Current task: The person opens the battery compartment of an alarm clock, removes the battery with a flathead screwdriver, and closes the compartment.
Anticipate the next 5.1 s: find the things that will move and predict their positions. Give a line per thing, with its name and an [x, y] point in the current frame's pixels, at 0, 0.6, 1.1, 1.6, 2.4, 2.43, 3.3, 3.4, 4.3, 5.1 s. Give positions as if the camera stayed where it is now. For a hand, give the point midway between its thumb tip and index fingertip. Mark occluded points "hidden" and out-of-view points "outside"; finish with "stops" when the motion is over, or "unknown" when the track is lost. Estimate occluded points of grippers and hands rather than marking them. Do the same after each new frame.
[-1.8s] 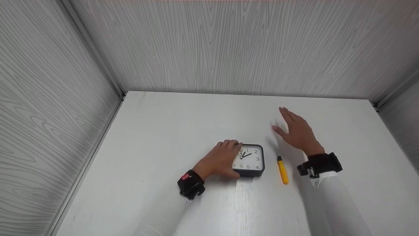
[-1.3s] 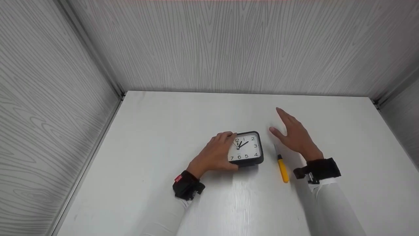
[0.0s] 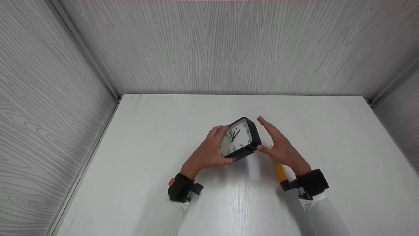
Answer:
black square alarm clock: [240, 139] [241, 139] [242, 141] [241, 143] [243, 144] [243, 144] [242, 147] [242, 147] [240, 146] [240, 145]
right hand: [254, 129] [249, 134] [248, 133] [247, 133] [245, 135] [245, 135] [242, 138] [242, 138] [243, 142] [241, 150]

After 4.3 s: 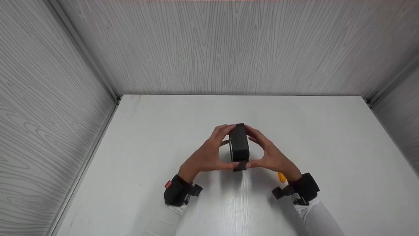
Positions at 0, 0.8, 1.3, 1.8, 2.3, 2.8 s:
left hand: [235, 142] [233, 140] [230, 141] [227, 142] [223, 143] [220, 148]
right hand: [242, 143] [241, 151] [242, 148] [245, 148] stops

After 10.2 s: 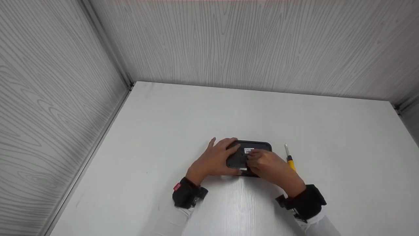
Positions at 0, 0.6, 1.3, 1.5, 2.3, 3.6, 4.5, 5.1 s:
small black battery cover: [248, 161] [247, 160] [247, 159] [247, 159] [271, 150] [310, 152] [316, 153] [321, 153]
right hand: [247, 162] [247, 162] [247, 161] [247, 161] [268, 149] [308, 152] [313, 152] [296, 145]

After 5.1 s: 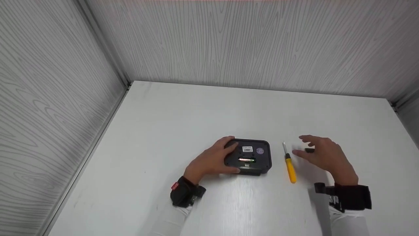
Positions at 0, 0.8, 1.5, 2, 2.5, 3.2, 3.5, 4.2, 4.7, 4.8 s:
yellow-handled flathead screwdriver: [289, 163] [289, 162] [292, 162] [297, 152] [299, 144] [294, 140] [288, 142] [280, 147] [274, 151] [274, 151]
right hand: [294, 142] [281, 155] [285, 156] [288, 148] [287, 142] [284, 139] [281, 144] [275, 149] [271, 154] [270, 154]

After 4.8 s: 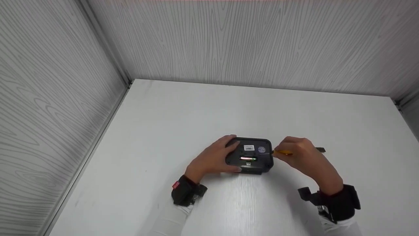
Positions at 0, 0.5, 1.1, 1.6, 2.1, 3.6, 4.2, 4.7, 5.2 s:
yellow-handled flathead screwdriver: [278, 152] [274, 154] [270, 156] [269, 155] [269, 154] [278, 151] [277, 149] [279, 149] [283, 143]
right hand: [272, 153] [267, 154] [263, 156] [260, 155] [260, 154] [273, 147] [273, 146] [275, 145] [279, 139]

